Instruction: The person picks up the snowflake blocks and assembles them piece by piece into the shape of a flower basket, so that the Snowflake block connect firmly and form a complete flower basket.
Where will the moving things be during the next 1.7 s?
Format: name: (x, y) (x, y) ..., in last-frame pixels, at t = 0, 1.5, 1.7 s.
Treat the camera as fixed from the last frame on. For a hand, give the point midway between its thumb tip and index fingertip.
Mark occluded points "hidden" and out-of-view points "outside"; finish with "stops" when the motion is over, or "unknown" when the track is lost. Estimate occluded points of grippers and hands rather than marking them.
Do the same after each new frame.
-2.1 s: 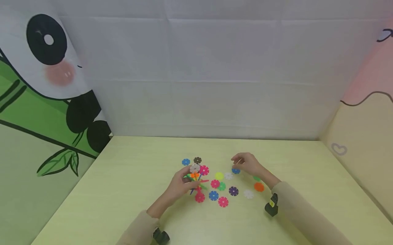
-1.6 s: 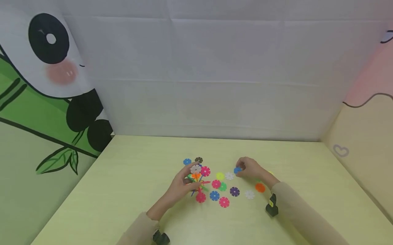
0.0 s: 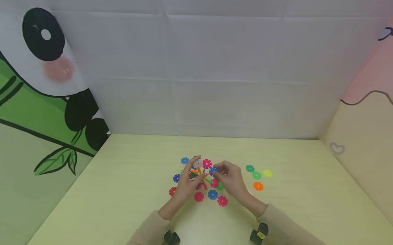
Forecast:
multicolored snowflake block assembly: (201, 174) (191, 180) (198, 177)
blue snowflake block: (214, 171) (197, 170) (204, 168)
left hand: (198, 164) (187, 171) (193, 168)
right hand: (207, 170) (223, 176) (223, 172)

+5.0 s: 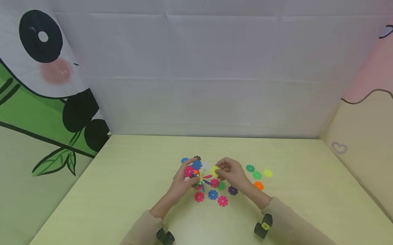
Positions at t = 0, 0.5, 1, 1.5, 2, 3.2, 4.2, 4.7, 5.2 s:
multicolored snowflake block assembly: (200, 176) (201, 177) (204, 173) (202, 184) (187, 183) (200, 182) (202, 179) (202, 176) (200, 183)
blue snowflake block: (196, 165) (198, 165) (200, 163) (193, 180) (177, 179) (188, 177) (191, 173) (191, 172) (189, 183)
white snowflake block: (206, 166) (208, 166) (210, 164) (198, 173) (181, 171) (194, 170) (195, 165) (197, 164) (191, 173)
yellow snowflake block: (215, 171) (214, 173) (215, 168) (208, 171) (192, 171) (205, 169) (205, 164) (206, 162) (200, 169)
pink snowflake block: (214, 183) (214, 183) (214, 183) (214, 183) (214, 183) (214, 173) (213, 169) (213, 168) (207, 170)
left hand: (193, 166) (194, 167) (197, 165) (195, 173) (179, 173) (192, 171) (192, 166) (196, 166) (194, 171)
right hand: (210, 169) (209, 171) (211, 167) (203, 169) (208, 181) (208, 171) (207, 168) (207, 168) (201, 168)

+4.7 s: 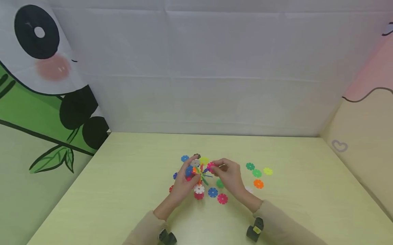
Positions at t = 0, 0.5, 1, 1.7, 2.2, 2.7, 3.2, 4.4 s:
multicolored snowflake block assembly: (200, 175) (199, 181) (174, 176) (173, 177) (188, 174) (194, 175) (194, 175) (201, 174)
blue snowflake block: (189, 170) (187, 181) (162, 176) (161, 177) (176, 176) (182, 176) (182, 177) (192, 183)
white snowflake block: (195, 163) (189, 172) (165, 167) (164, 169) (178, 167) (185, 168) (184, 168) (189, 170)
yellow snowflake block: (204, 161) (198, 168) (173, 162) (171, 164) (185, 162) (191, 162) stops
pink snowflake block: (211, 167) (206, 169) (182, 163) (181, 166) (194, 162) (201, 163) (200, 163) (203, 159)
orange snowflake block: (194, 172) (194, 172) (194, 172) (197, 172) (206, 168) (209, 170) (209, 171) (211, 164)
left hand: (194, 164) (193, 170) (169, 165) (168, 167) (180, 164) (187, 164) (186, 165) (189, 162)
right hand: (205, 166) (200, 167) (193, 168) (191, 171) (200, 166) (204, 168) (204, 169) (205, 163)

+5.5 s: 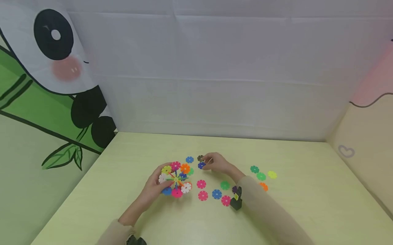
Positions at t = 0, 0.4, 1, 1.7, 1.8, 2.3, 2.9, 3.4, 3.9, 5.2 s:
multicolored snowflake block assembly: (176, 180) (181, 179) (192, 172) (201, 169) (202, 170) (203, 170) (204, 170) (209, 171) (214, 172) (216, 174)
blue snowflake block: (166, 191) (172, 190) (183, 184) (195, 181) (196, 181) (199, 182) (200, 182) (202, 182) (205, 180) hidden
white snowflake block: (163, 179) (169, 177) (180, 171) (189, 170) (190, 170) (192, 172) (193, 172) hidden hidden hidden
yellow snowflake block: (166, 170) (173, 169) (183, 163) (192, 161) (192, 161) (194, 162) (195, 162) (197, 165) (203, 164) (205, 173)
pink snowflake block: (176, 166) (182, 165) (191, 159) (200, 157) (200, 156) (202, 158) (202, 158) (207, 160) (214, 160) (215, 173)
orange snowflake block: (185, 168) (191, 168) (201, 161) (209, 159) (210, 158) (211, 158) (212, 158) (216, 160) (223, 162) (225, 176)
dark blue snowflake block: (201, 165) (203, 167) (213, 166) (215, 167) (215, 166) (216, 166) (216, 166) (220, 167) (226, 172) (229, 181)
left hand: (168, 171) (173, 170) (184, 164) (192, 162) (194, 162) (197, 163) (198, 163) (199, 164) (200, 166) (203, 170)
right hand: (197, 164) (197, 167) (208, 165) (211, 165) (211, 164) (211, 164) (211, 164) (215, 163) (217, 165) (214, 168)

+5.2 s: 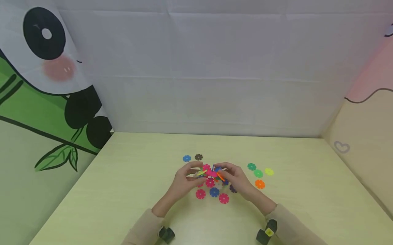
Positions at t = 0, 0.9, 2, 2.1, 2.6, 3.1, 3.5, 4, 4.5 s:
multicolored snowflake block assembly: (212, 174) (209, 176) (205, 173) (205, 173) (191, 172) (192, 173) (195, 172) (200, 173) (201, 176)
yellow snowflake block: (201, 173) (200, 181) hidden hidden hidden (181, 181) (183, 177) (189, 183) hidden
pink snowflake block: (211, 174) (211, 185) (208, 185) (207, 185) (193, 183) (191, 184) (191, 181) (197, 186) hidden
orange snowflake block: (221, 176) (219, 184) (215, 183) (215, 183) (200, 180) (200, 182) (202, 180) (206, 186) (208, 188)
light green snowflake block: (223, 184) (223, 184) (223, 184) (223, 184) (223, 184) (223, 185) (219, 173) (215, 163) (213, 166)
left hand: (199, 170) (203, 171) (199, 168) (199, 169) (185, 167) (182, 163) (184, 160) (192, 166) (196, 170)
right hand: (211, 168) (209, 173) (209, 173) (208, 174) (214, 177) (216, 184) (213, 170) (210, 160) (208, 161)

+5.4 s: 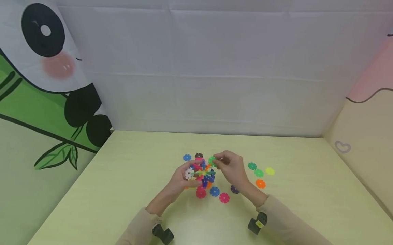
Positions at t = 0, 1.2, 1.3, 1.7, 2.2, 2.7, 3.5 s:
light green snowflake block: (212, 161) (202, 161) (203, 161) (202, 160) (204, 162) stops
dark purple snowflake block: (235, 189) (235, 189) (235, 188) (236, 186) (218, 168) (216, 167) (214, 165)
left hand: (198, 171) (191, 165) (191, 165) (192, 164) (194, 165) stops
right hand: (207, 160) (224, 180) (227, 185) (229, 185) (213, 165) (210, 165) (209, 164)

